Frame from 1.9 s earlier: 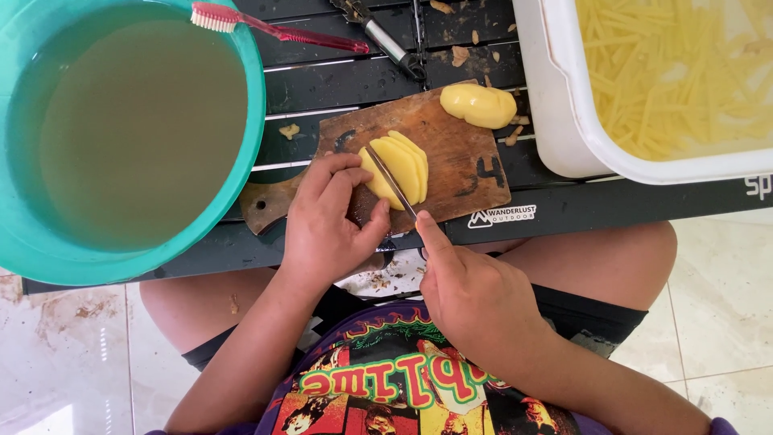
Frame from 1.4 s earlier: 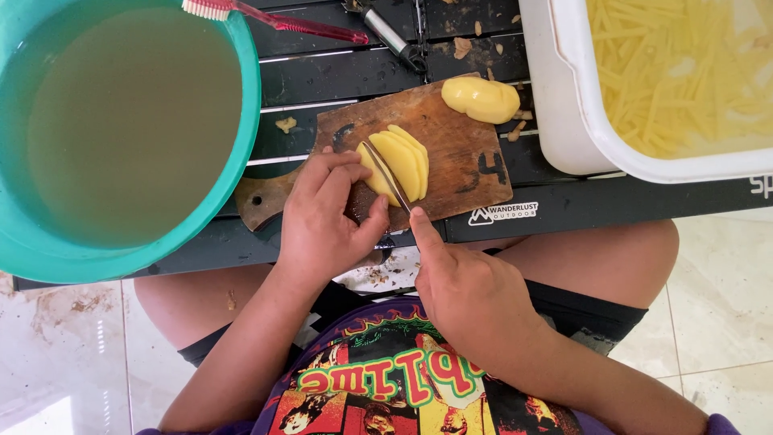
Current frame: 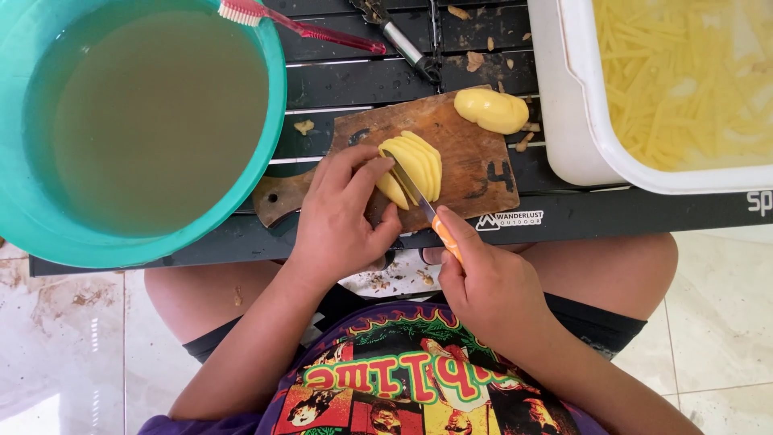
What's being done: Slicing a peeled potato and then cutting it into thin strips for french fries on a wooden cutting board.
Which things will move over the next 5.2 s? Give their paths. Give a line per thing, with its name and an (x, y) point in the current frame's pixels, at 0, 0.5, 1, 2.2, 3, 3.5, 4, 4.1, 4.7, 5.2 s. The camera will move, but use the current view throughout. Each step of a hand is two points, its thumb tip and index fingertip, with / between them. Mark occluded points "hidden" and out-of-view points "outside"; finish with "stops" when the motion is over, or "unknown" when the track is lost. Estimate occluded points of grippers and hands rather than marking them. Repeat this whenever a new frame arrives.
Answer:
small knife with orange handle: (432, 217) (445, 215) (417, 218) (454, 188) (419, 204) (412, 210) (416, 220) (418, 226) (447, 272) (489, 260)
left hand: (391, 205)/(389, 165) (384, 193)/(373, 158) (389, 208)/(381, 181) (390, 204)/(377, 175) (388, 200)/(377, 179) (388, 202)/(376, 178) (389, 201)/(375, 178) (389, 201)/(375, 178) (390, 205)/(373, 175) (390, 201)/(387, 176)
right hand: (454, 259)/(445, 209) (459, 251)/(451, 205) (428, 259)/(420, 210) (424, 311)/(448, 216) (418, 230)/(414, 201) (407, 237)/(407, 214) (414, 252)/(409, 228) (415, 256)/(409, 232) (455, 314)/(453, 294) (498, 297)/(500, 267)

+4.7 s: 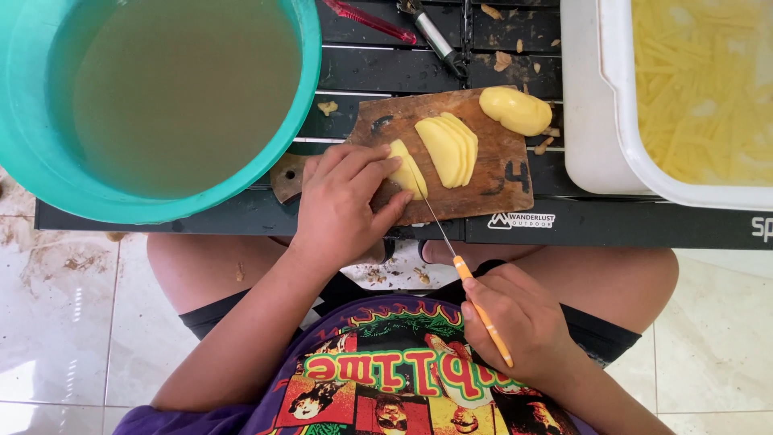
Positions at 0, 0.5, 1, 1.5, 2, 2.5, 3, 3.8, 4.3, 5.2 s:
small knife with orange handle: (460, 265) (504, 256) (464, 230) (443, 230) (445, 228) (437, 222) (435, 219) (453, 207) (471, 221) (449, 216)
left hand: (408, 194)/(395, 163) (407, 191)/(408, 165) (407, 195)/(394, 161) (406, 194)/(393, 162) (407, 192)/(394, 163) (407, 191)/(394, 163) (408, 190)/(393, 162) (407, 191)/(399, 159) (408, 193)/(402, 157) (410, 195)/(401, 144)
right hand: (464, 307)/(465, 286) (510, 293)/(514, 264) (466, 265)/(467, 233) (442, 263)/(443, 234) (446, 261)/(447, 235) (435, 255)/(436, 229) (433, 251)/(431, 226) (454, 235)/(460, 209) (475, 248)/(478, 226) (446, 249)/(450, 220)

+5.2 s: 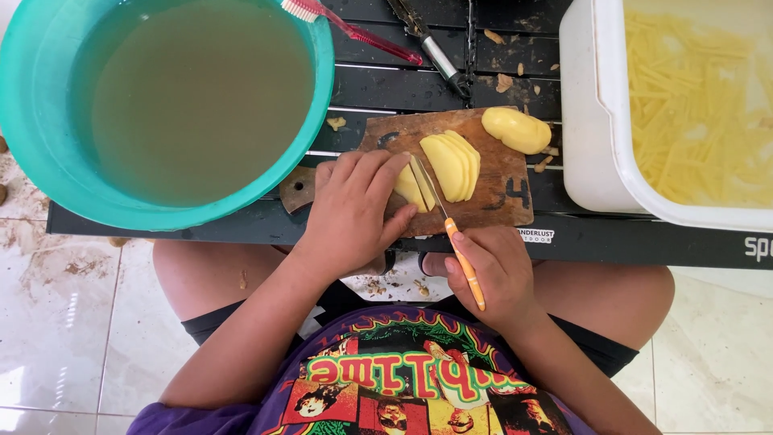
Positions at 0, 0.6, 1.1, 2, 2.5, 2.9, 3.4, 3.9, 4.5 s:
left hand: (414, 207)/(406, 158) (413, 208)/(418, 168) (411, 207)/(412, 171) (411, 212)/(404, 158) (418, 215)/(427, 176) (411, 217)/(399, 165) (412, 212)/(404, 179) (408, 202)/(402, 180) (400, 187)/(401, 181)
right hand: (448, 261)/(452, 233) (445, 259)/(449, 234) (444, 262)/(445, 240) (457, 264)/(465, 237) (447, 266)/(442, 251) (453, 269)/(461, 248) (455, 267)/(463, 246) (445, 266)/(449, 242) (445, 268)/(447, 244)

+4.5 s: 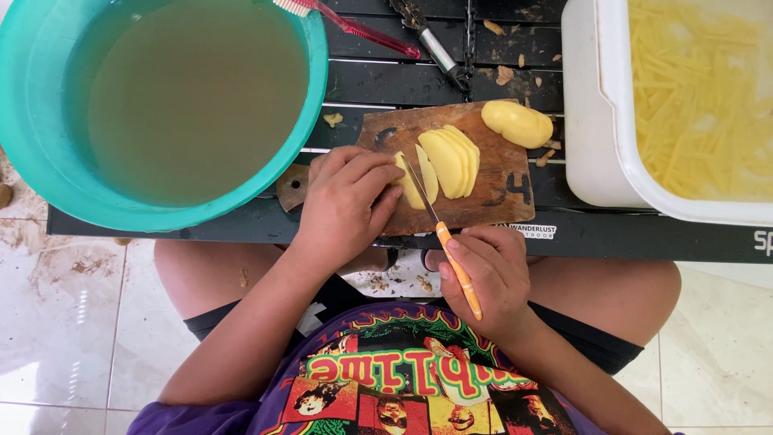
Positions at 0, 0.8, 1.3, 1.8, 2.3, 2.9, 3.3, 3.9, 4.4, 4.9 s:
small knife with orange handle: (444, 234) (437, 229) (436, 228) (438, 229) (441, 233) (479, 279) (499, 281) (480, 245) (473, 242) (455, 223)
left hand: (398, 184)/(399, 178) (398, 182)/(407, 163) (399, 183)/(405, 163) (396, 187)/(401, 173) (400, 187)/(402, 174) (392, 180)/(413, 170) (395, 184)/(405, 165) (400, 187)/(397, 176) (403, 187)/(402, 175) (401, 187)/(409, 176)
right hand: (444, 266)/(445, 242) (434, 259)/(433, 234) (433, 251)/(431, 233) (434, 252)/(435, 234) (438, 256)/(438, 235) (486, 310)/(490, 290) (510, 316)/(515, 289) (484, 275)/(485, 249) (474, 276)/(477, 247) (449, 255)/(456, 221)

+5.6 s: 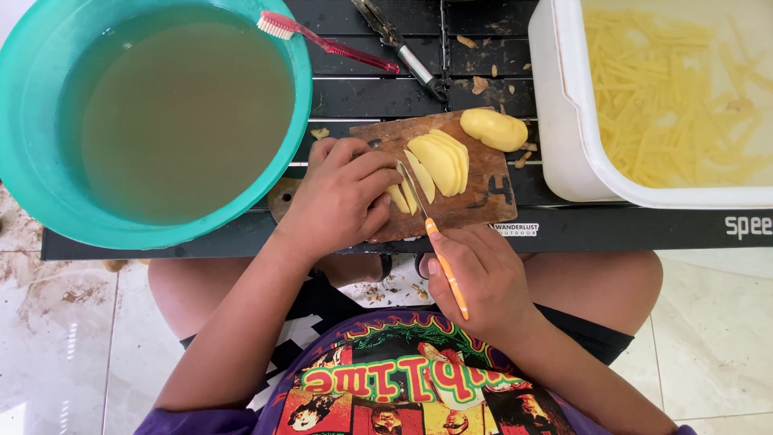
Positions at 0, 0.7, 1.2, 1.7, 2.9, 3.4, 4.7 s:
small knife with orange handle: (435, 234) (443, 250) (450, 246) (450, 246) (453, 261) (434, 250) (427, 242)
peeled potato piece: (397, 197) (398, 199) (400, 203) hidden (380, 189) (395, 195) (395, 192)
left hand: (390, 195)/(395, 184) (389, 197)/(398, 184) (403, 186)/(410, 185) (404, 185)/(414, 186) (376, 204)/(374, 171) (393, 198)/(383, 185) (386, 190)/(386, 187)
right hand: (430, 262)/(430, 240) (439, 282)/(441, 257) (449, 280)/(448, 255) (449, 279)/(448, 256) (455, 291)/(452, 270) (436, 285)/(440, 255) (425, 273)/(421, 244)

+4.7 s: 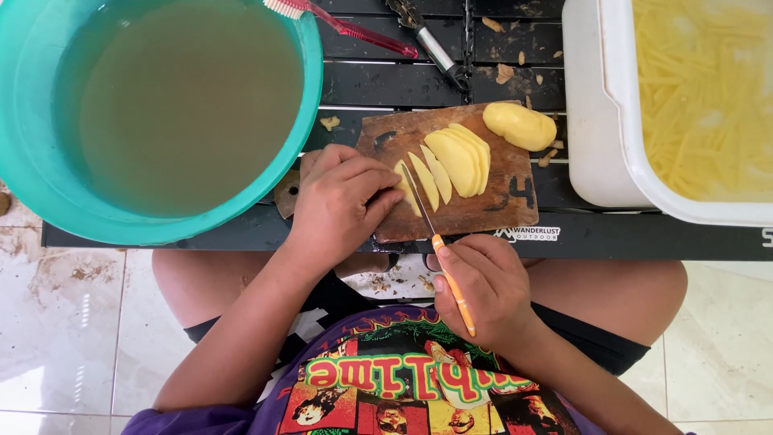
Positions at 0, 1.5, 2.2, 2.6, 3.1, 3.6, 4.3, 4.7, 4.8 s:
small knife with orange handle: (440, 247) (450, 280) (478, 286) (490, 281) (474, 264) (440, 235) (435, 231) stops
left hand: (397, 187)/(397, 184) (396, 191)/(411, 184) (392, 193)/(405, 168) (400, 197)/(404, 178) (404, 211)/(393, 187) (404, 210)/(401, 188) stops
right hand: (436, 279)/(433, 248) (454, 312)/(450, 289) (483, 321)/(485, 292) (498, 314)/(502, 286) (477, 296)/(483, 271) (437, 266)/(441, 238) (428, 263)/(435, 238) stops

